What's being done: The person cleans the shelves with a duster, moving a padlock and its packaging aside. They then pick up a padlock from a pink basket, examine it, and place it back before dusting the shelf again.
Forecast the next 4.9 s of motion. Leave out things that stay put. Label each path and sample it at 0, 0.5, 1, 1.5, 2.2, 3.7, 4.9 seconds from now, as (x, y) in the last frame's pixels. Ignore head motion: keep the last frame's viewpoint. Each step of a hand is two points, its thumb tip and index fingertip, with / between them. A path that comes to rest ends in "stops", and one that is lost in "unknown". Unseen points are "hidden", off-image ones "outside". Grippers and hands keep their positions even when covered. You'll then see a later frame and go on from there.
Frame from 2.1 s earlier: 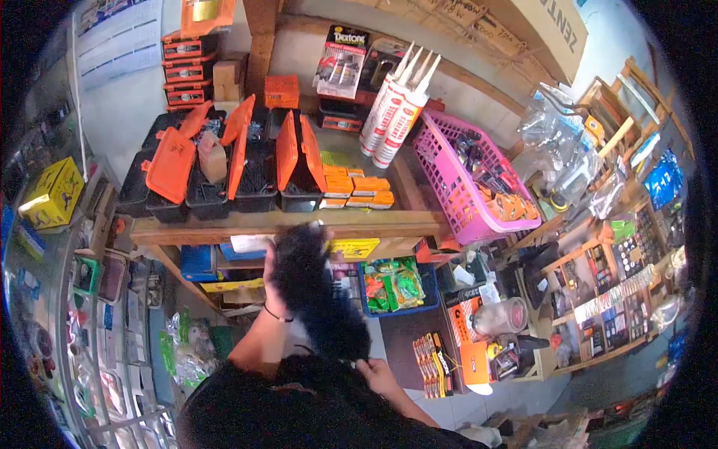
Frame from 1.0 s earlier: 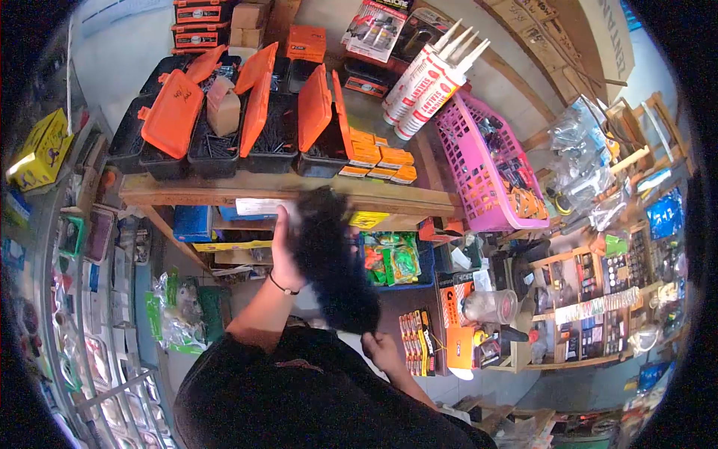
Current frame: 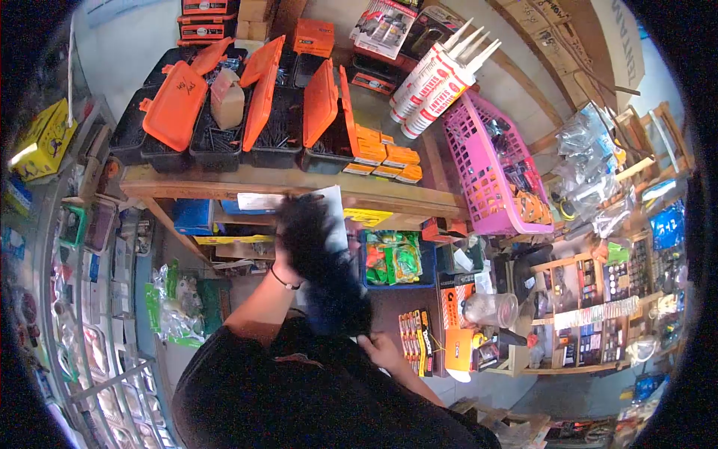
black feather duster with pink handle: (325, 273) (328, 274) (385, 245) (379, 237) (369, 224) stops
brass padlock on orange card with white back: (329, 220) (315, 214) (253, 285) (270, 316) (374, 282) hidden outside
left hand: (291, 199)/(336, 193) (281, 203)/(324, 193) (227, 268)/(261, 258) (249, 297)/(273, 292) (379, 285)/(377, 254) unknown
right hand: (358, 336)/(365, 347) (368, 334)/(373, 341) (384, 278)/(383, 273) (352, 202)/(355, 193) (384, 291)/(387, 269) unknown

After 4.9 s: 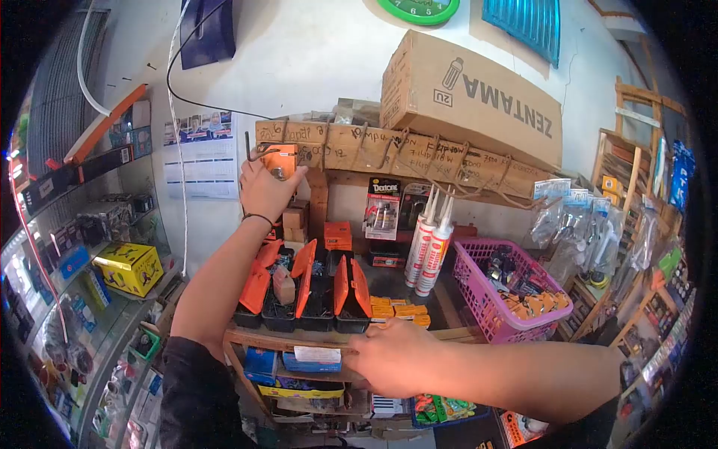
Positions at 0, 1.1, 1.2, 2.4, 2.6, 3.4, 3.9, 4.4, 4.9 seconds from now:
brass padlock on orange card: hidden hidden hidden (519, 313) (517, 311) (527, 305) (554, 296) (396, 413) (325, 413)
left hand: (301, 171)/(260, 159) (301, 240)/(254, 233) (315, 260)/(273, 253) (518, 301)/(514, 297) (514, 298)/(512, 296) (525, 291)/(524, 289) (547, 283)/(547, 278) (401, 404)/(414, 404) (317, 396)/(340, 400)
right hand: (369, 374)/(364, 363) (457, 400)/(455, 399) (456, 409)/(455, 412) (549, 286)/(549, 285) (545, 290)/(545, 287) (540, 293)/(538, 296) (564, 290)/(562, 285) (409, 402)/(410, 400) (399, 356)/(398, 363)

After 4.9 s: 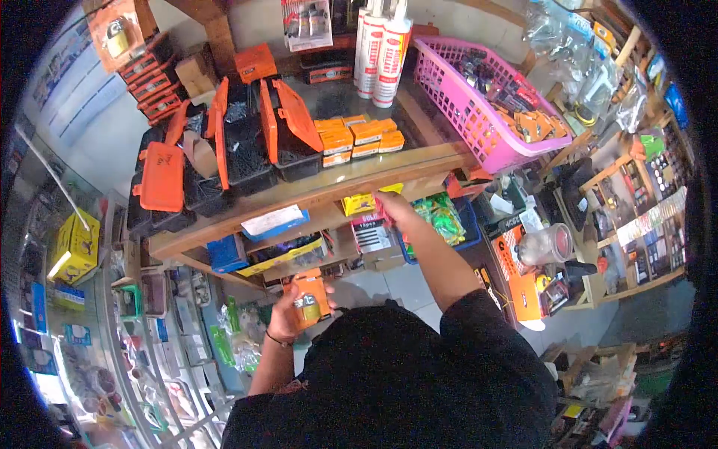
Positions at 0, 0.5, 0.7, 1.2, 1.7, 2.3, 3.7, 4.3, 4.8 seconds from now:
black feather duster with pink handle: (378, 205) (384, 233) (390, 249) (411, 237) (416, 197) (429, 183) (393, 196) stops
brass padlock on orange card: (309, 301) (298, 306) (324, 275) (399, 179) (454, 131) (435, 139) (441, 140) (440, 140) (446, 141)
left hand: (290, 285)/(320, 274) (282, 291)/(302, 281) (300, 257)/(323, 250) (383, 160)/(417, 163) (439, 106)/(467, 122) (420, 106)/(456, 115) (431, 115)/(453, 125) (428, 115)/(453, 128) (431, 110)/(463, 129)
right hand: (374, 190)/(374, 197) (401, 282)/(405, 286) (421, 310)/(428, 317) (443, 314)/(452, 316) (439, 271)/(443, 277) (424, 267)/(427, 274) (420, 272)/(422, 273) stops

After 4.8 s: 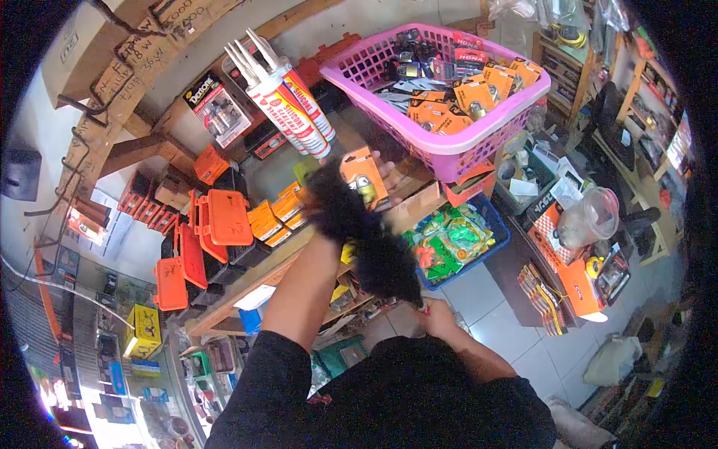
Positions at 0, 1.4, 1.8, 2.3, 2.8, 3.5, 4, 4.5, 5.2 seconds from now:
black feather duster with pink handle: (366, 238) (369, 234) (405, 215) (394, 216) (378, 224) (386, 217) (394, 210) (397, 213) (368, 241)
brass padlock on orange card: (362, 180) (363, 179) (354, 182) (349, 180) (373, 168) (359, 172) (350, 175) (351, 180) (366, 178)
right hand: (414, 311)/(420, 310) (415, 309)/(424, 310) (424, 304)/(432, 307) (411, 308)/(418, 312) (413, 308)/(420, 310) (405, 311)/(415, 317) (402, 309)/(410, 315) (409, 311)/(419, 322) (405, 323)/(419, 330)

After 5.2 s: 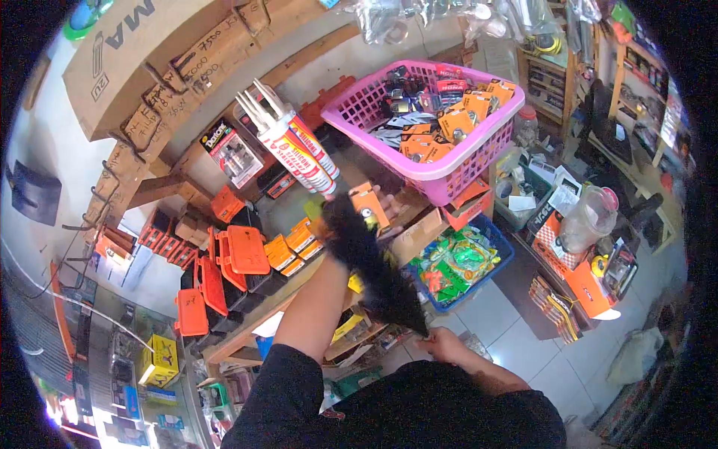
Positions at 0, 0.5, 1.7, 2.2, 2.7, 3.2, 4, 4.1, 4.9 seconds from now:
black feather duster with pink handle: (375, 267) (389, 250) (377, 261) (375, 264) (392, 248) (399, 245) (406, 240) (391, 257) (386, 259)
brass padlock on orange card: (367, 209) hidden (370, 205) (367, 207) (357, 207) (346, 207) (341, 221) (353, 211) (362, 209)
left hand: (330, 195)/(376, 188) (342, 190)/(380, 187) (334, 192)/(378, 187) (331, 192)/(377, 187) (324, 196)/(367, 182) (324, 191)/(371, 179) (316, 201)/(357, 188) (317, 204)/(360, 193) (322, 198)/(368, 184)
right hand: (414, 340)/(429, 346) (409, 339)/(420, 344) (411, 340)/(421, 349) (415, 342)/(428, 349) (418, 335)/(436, 344) (417, 333)/(430, 341) (426, 333)/(436, 339) (428, 335)/(440, 341) (432, 333)/(444, 339)

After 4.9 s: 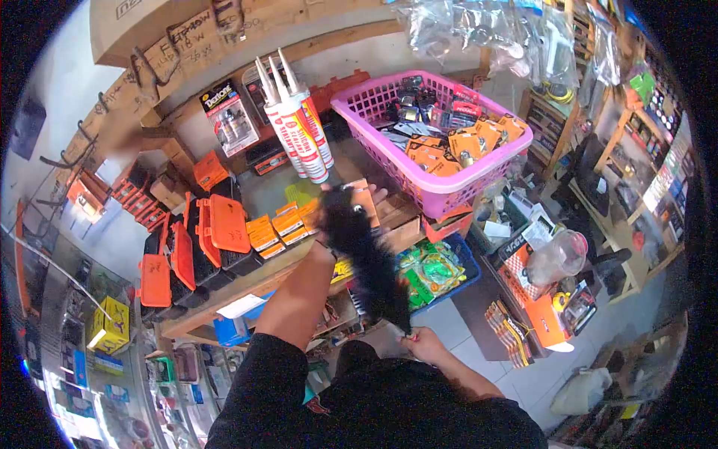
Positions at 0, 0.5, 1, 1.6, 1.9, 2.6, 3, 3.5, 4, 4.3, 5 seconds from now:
black feather duster with pink handle: (367, 258) (375, 251) (386, 245) (375, 248) (367, 257) (379, 244) (367, 251) (383, 243) (388, 245) (382, 245) (363, 251)
left hand: (322, 186)/(371, 183) (323, 181)/(375, 178) (327, 181)/(372, 181) (333, 179)/(373, 180) (331, 178)/(379, 183) (333, 177)/(379, 181) (324, 178)/(369, 176) (330, 176)/(372, 179) (337, 178)/(381, 183) (339, 177)/(382, 184) (333, 180)/(378, 184)
right hand: (401, 337)/(411, 344) (396, 336)/(403, 342) (393, 335)/(400, 337) (393, 336)/(403, 342) (397, 337)/(403, 342) (394, 331)/(401, 337) (387, 335)/(396, 344) (386, 336)/(396, 346) (392, 333)/(396, 341) (395, 333)/(403, 343) (391, 337)/(398, 342)

